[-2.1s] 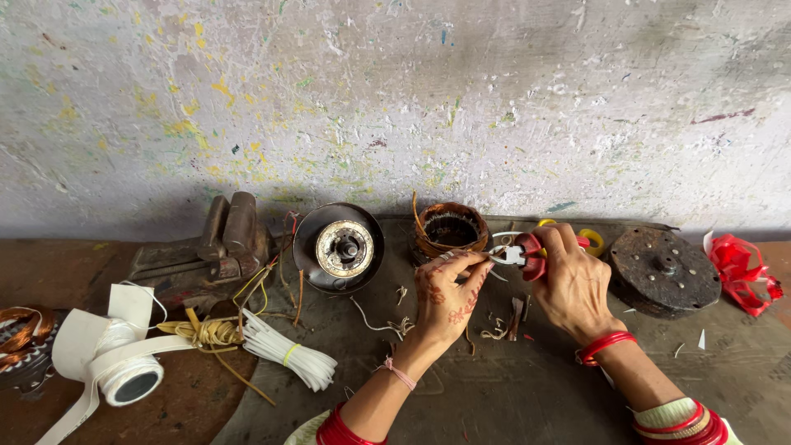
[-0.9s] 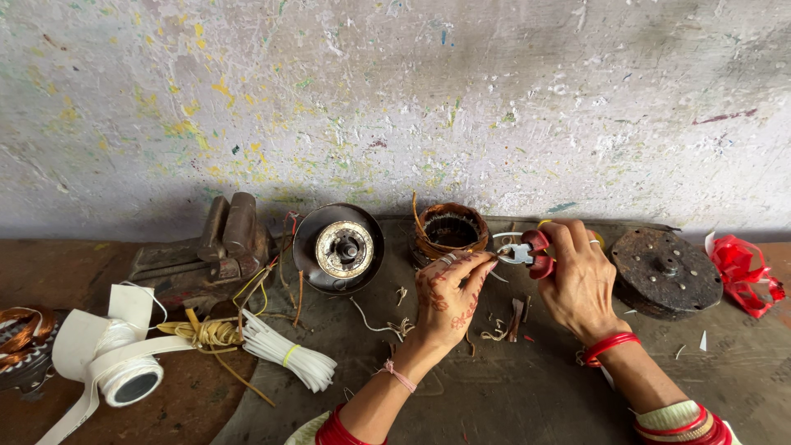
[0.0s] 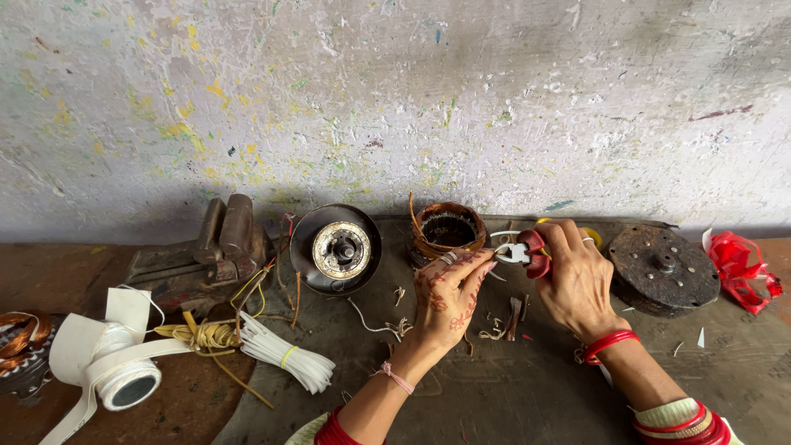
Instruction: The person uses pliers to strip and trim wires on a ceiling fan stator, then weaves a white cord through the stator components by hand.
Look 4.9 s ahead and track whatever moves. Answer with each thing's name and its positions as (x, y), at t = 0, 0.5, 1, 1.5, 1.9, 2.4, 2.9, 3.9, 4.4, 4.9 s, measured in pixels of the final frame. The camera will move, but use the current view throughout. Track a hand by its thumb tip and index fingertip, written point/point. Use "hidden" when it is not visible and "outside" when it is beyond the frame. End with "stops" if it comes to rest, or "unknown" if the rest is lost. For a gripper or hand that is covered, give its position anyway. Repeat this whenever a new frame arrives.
red-handled pliers: (530, 253) (535, 250) (520, 241) (525, 252) (530, 257) (529, 258) (529, 259) (529, 260) (531, 258) (535, 258)
right hand: (542, 261)/(537, 231) (547, 262)/(542, 228) (530, 258)/(522, 213) (531, 272)/(523, 236) (538, 261)/(536, 236) (537, 260)/(532, 233) (539, 271)/(528, 228) (533, 275)/(525, 237) (538, 271)/(531, 235) (541, 269)/(535, 230)

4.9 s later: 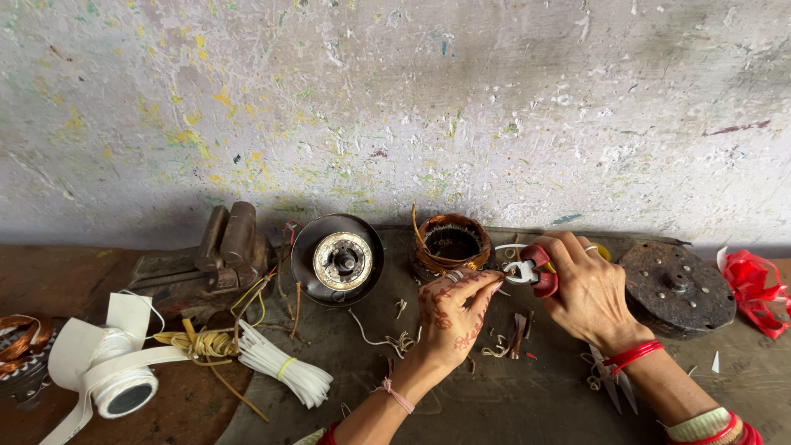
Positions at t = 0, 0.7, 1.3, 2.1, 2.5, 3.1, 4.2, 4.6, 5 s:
right hand: (546, 283)/(539, 243) (549, 274)/(546, 259) (540, 285)/(536, 246) (538, 282)/(534, 246) (538, 279)/(541, 261) (538, 289)/(541, 264) (541, 293)/(532, 249) (539, 283)/(539, 257) (544, 284)/(536, 249)

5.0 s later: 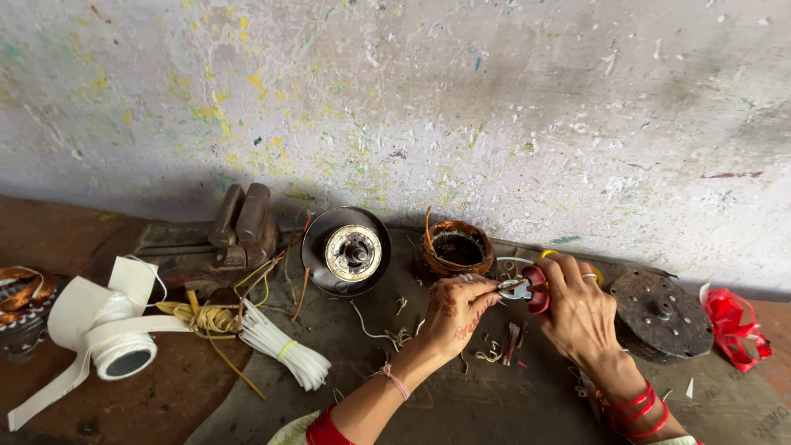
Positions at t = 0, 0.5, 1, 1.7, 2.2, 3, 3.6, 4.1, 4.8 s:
right hand: (542, 296)/(540, 263) (540, 289)/(540, 282) (540, 288)/(540, 262) (535, 299)/(533, 262) (537, 297)/(531, 268) (534, 296)/(538, 270) (535, 294)/(537, 283) (533, 297)/(537, 275) (536, 297)/(536, 275)

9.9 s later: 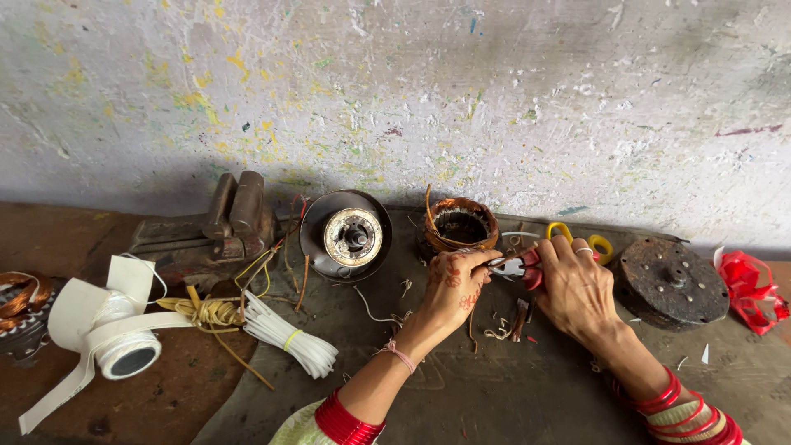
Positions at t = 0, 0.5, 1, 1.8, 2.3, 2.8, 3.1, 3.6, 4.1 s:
left hand: (481, 271)/(495, 256) (487, 266)/(500, 250) (481, 267)/(484, 249) (478, 266)/(489, 239) (479, 269)/(492, 246) (474, 285)/(485, 227) (479, 280)/(477, 230) (470, 289)/(481, 244) (457, 277)/(459, 253)
right hand: (534, 271)/(543, 256) (534, 274)/(538, 253) (537, 276)/(537, 254) (527, 268)/(528, 230) (521, 249)/(524, 231) (528, 263)/(530, 227) (531, 264)/(527, 226) (524, 267)/(526, 229) (525, 265)/(528, 230)

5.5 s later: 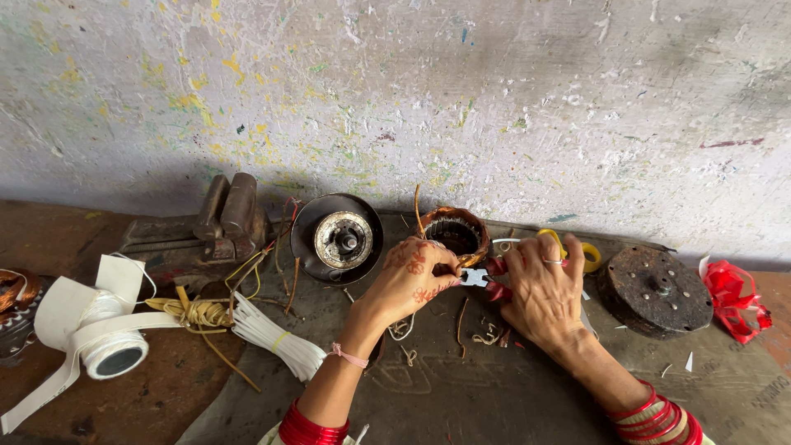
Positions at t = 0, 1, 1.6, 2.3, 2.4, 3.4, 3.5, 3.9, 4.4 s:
red-handled pliers: (496, 279) (497, 282) (496, 283) (492, 285) (493, 285) (501, 294) (499, 299) (506, 298) (508, 295)
right hand: (508, 301)/(505, 252) (518, 299)/(516, 274) (516, 299)/(518, 277) (492, 299)/(509, 269) (495, 302)/(511, 270) (503, 323)/(516, 275) (504, 324)/(512, 279) (518, 332)/(516, 276) (537, 301)/(529, 273)

